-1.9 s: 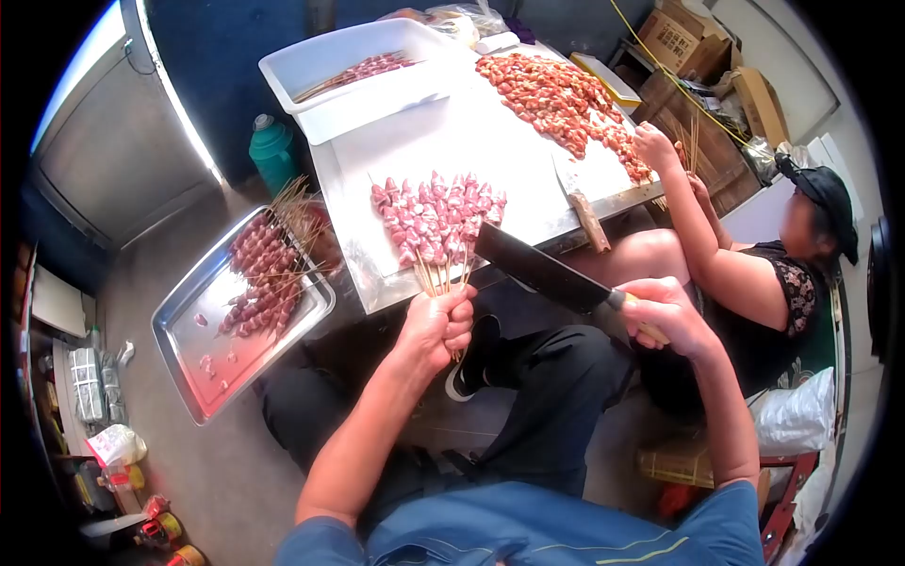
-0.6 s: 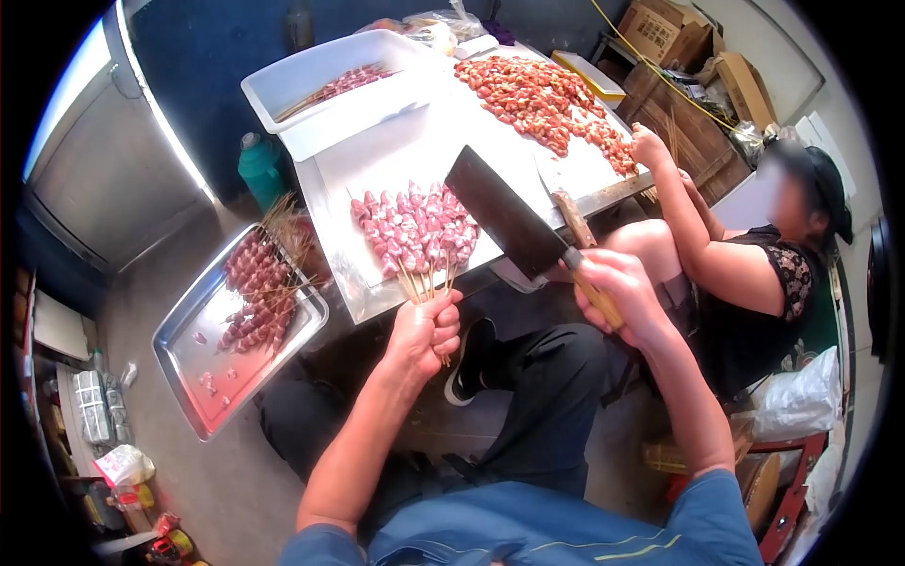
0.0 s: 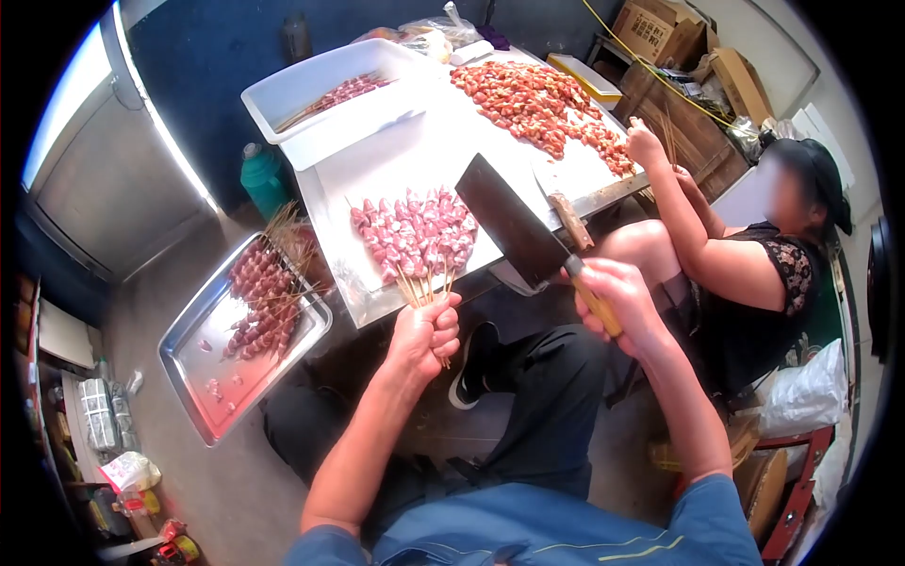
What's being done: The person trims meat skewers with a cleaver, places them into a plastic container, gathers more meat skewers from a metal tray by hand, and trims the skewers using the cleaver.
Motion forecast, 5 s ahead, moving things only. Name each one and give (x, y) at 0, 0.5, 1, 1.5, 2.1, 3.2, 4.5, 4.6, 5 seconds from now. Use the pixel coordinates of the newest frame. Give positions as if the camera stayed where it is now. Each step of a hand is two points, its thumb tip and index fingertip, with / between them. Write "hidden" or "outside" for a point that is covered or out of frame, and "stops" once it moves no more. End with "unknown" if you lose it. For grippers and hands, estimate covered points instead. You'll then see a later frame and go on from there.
cleaver with wooden handle: (525, 232) (539, 253) (541, 258) (526, 258) (566, 261) (519, 275) (534, 233) (515, 209) (542, 259)
bunch of raw meat skewers: (416, 242) (416, 242) (416, 243) (412, 241) (378, 202) (421, 249) stops
right hand: (585, 270)/(569, 280) (598, 287)/(586, 297) (596, 286)/(583, 295) (577, 289)/(568, 302) (610, 327)/(587, 320) (552, 321)/(541, 325) (579, 277)/(566, 283) (557, 253)/(549, 265) (586, 297)/(578, 309)

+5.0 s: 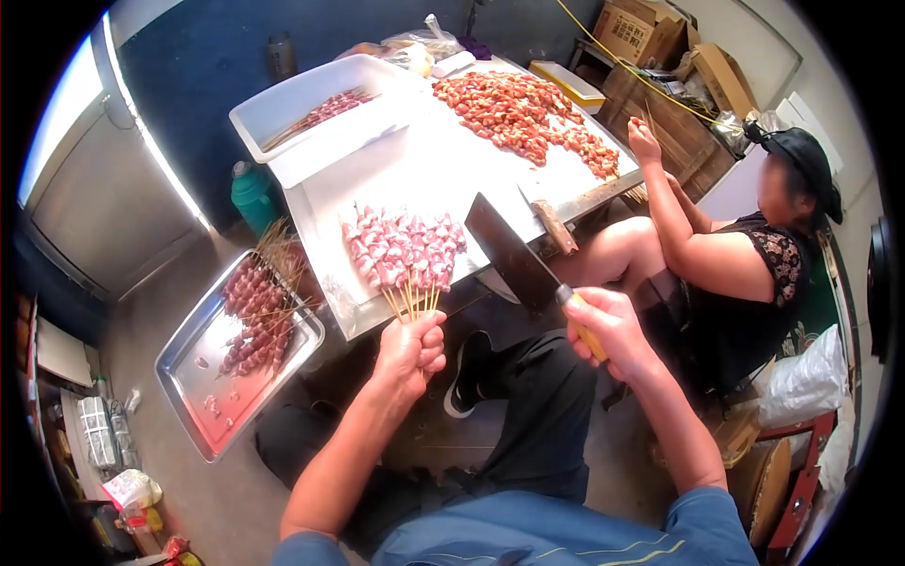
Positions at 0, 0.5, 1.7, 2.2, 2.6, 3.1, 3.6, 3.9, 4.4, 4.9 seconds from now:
cleaver with wooden handle: (523, 265) (518, 278) (510, 252) (441, 212) (470, 223) (506, 253) (457, 241) (465, 228) (504, 253) (444, 229)
right hand: (568, 299)/(562, 311) (570, 306)/(567, 321) (564, 268)/(569, 293) (492, 229)/(501, 253) (533, 240)/(532, 261) (566, 263)/(568, 285) (510, 255)/(520, 278) (531, 246)/(528, 264) (565, 263)/(563, 282) (501, 234)/(511, 259)

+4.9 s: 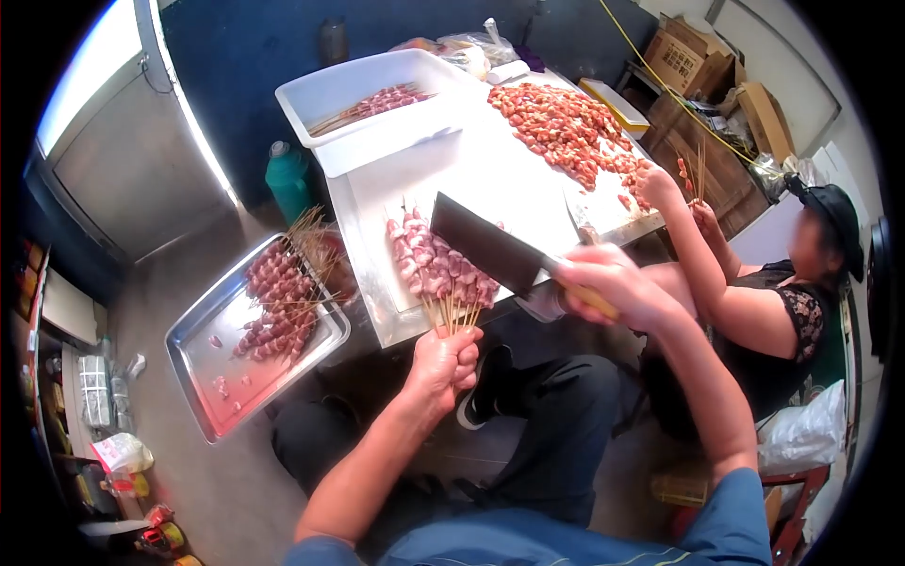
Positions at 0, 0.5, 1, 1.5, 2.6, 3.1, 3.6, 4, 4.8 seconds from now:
cleaver with wooden handle: (502, 250) (454, 219) (454, 188) (519, 253) (447, 256) (419, 215) (449, 205) (475, 258) (525, 292)
right hand: (561, 265)/(564, 290) (509, 236)/(514, 258) (523, 224)/(525, 247) (589, 273)/(586, 293) (513, 277)/(523, 299) (487, 236)/(492, 252) (530, 234)/(529, 254) (544, 274)/(549, 295) (598, 315)/(587, 321)

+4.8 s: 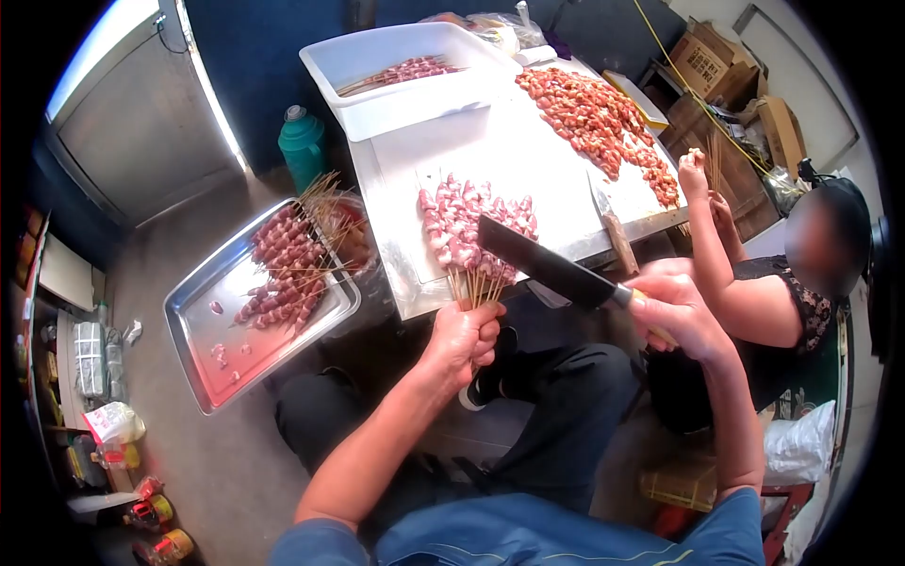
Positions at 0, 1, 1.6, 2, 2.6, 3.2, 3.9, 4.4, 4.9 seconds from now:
cleaver with wooden handle: (559, 269) (499, 256) (491, 265) (548, 279) (521, 279) (556, 215) (541, 260) (562, 231) (584, 249)
right hand: (632, 298)/(617, 304) (572, 283)/(575, 304) (574, 301)/(561, 298) (626, 311)/(607, 304) (611, 312)/(594, 303) (625, 275)/(610, 284) (613, 301)/(599, 309) (627, 287)/(608, 292) (649, 303)/(631, 307)

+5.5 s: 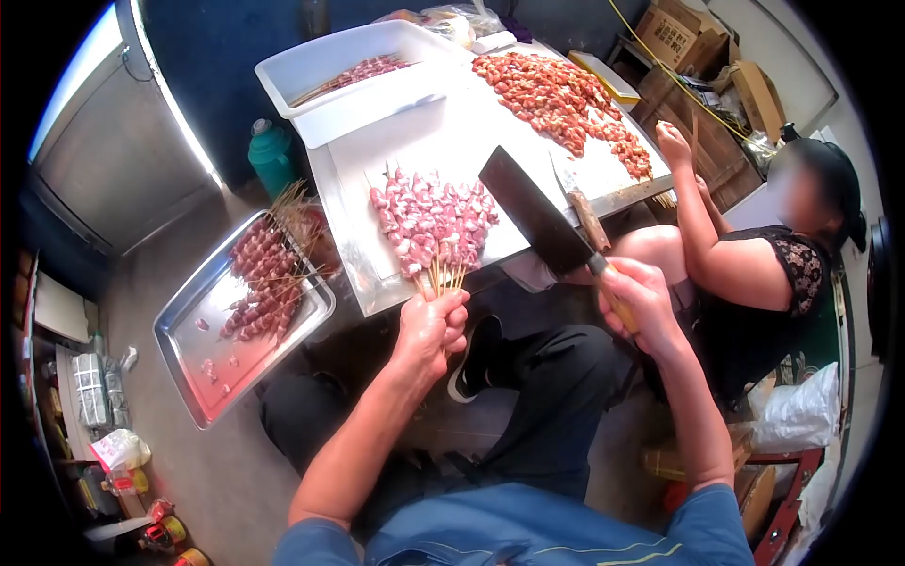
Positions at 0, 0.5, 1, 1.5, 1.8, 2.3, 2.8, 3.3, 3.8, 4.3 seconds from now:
cleaver with wooden handle: (546, 221) (556, 246) (545, 269) (464, 269) (446, 251) (507, 214) (506, 226) (529, 214) (495, 213) (510, 209)
bunch of raw meat skewers: hidden (434, 232) (429, 230) (432, 224) (430, 223) (382, 211) (345, 23) (363, 70) stops
right hand: (606, 272)/(592, 278) (618, 289)/(602, 297) (607, 312)/(592, 314) (546, 295)/(537, 287) (527, 281)/(519, 270) (582, 301)/(562, 279) (558, 300)/(534, 289) (566, 288)/(540, 270) (539, 295)/(521, 273) (545, 278)/(549, 253)

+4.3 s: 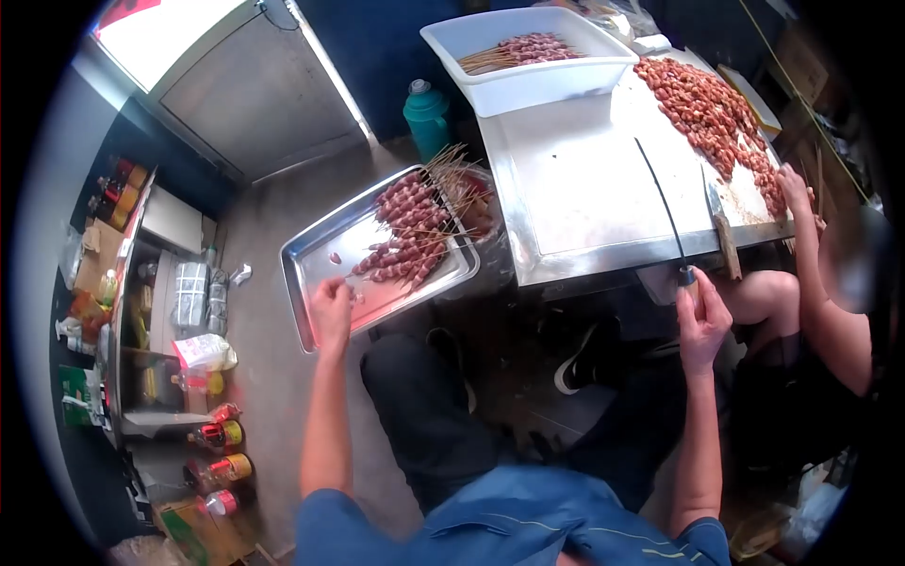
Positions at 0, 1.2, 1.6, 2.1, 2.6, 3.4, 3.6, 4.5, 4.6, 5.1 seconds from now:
cleaver with wooden handle: (666, 219) (649, 217) (650, 219) (650, 219) (650, 219) (650, 222) (649, 219) (648, 209) stops
small bunch of raw meat skewers: (402, 260) (402, 260) (403, 253) (385, 238) (385, 238) (385, 238) (393, 243) (382, 255) stops
left hand: (344, 280)/(346, 277) (429, 234)/(434, 224) (429, 219)/(429, 215) (410, 176)/(411, 174) (480, 205)/(485, 201) (452, 219)/(451, 214) (409, 266)/(404, 273) (441, 260)/(447, 260) (440, 255)/(451, 256) (446, 240)/(461, 246)
right hand: (683, 293)/(691, 271) (693, 293)/(699, 273) (695, 293)/(698, 277) (695, 295)/(697, 280) (693, 294)/(694, 281) (684, 293)/(685, 282) (678, 288)/(680, 276) (417, 218)/(416, 213) (411, 209)/(409, 203) (428, 212)/(424, 206)

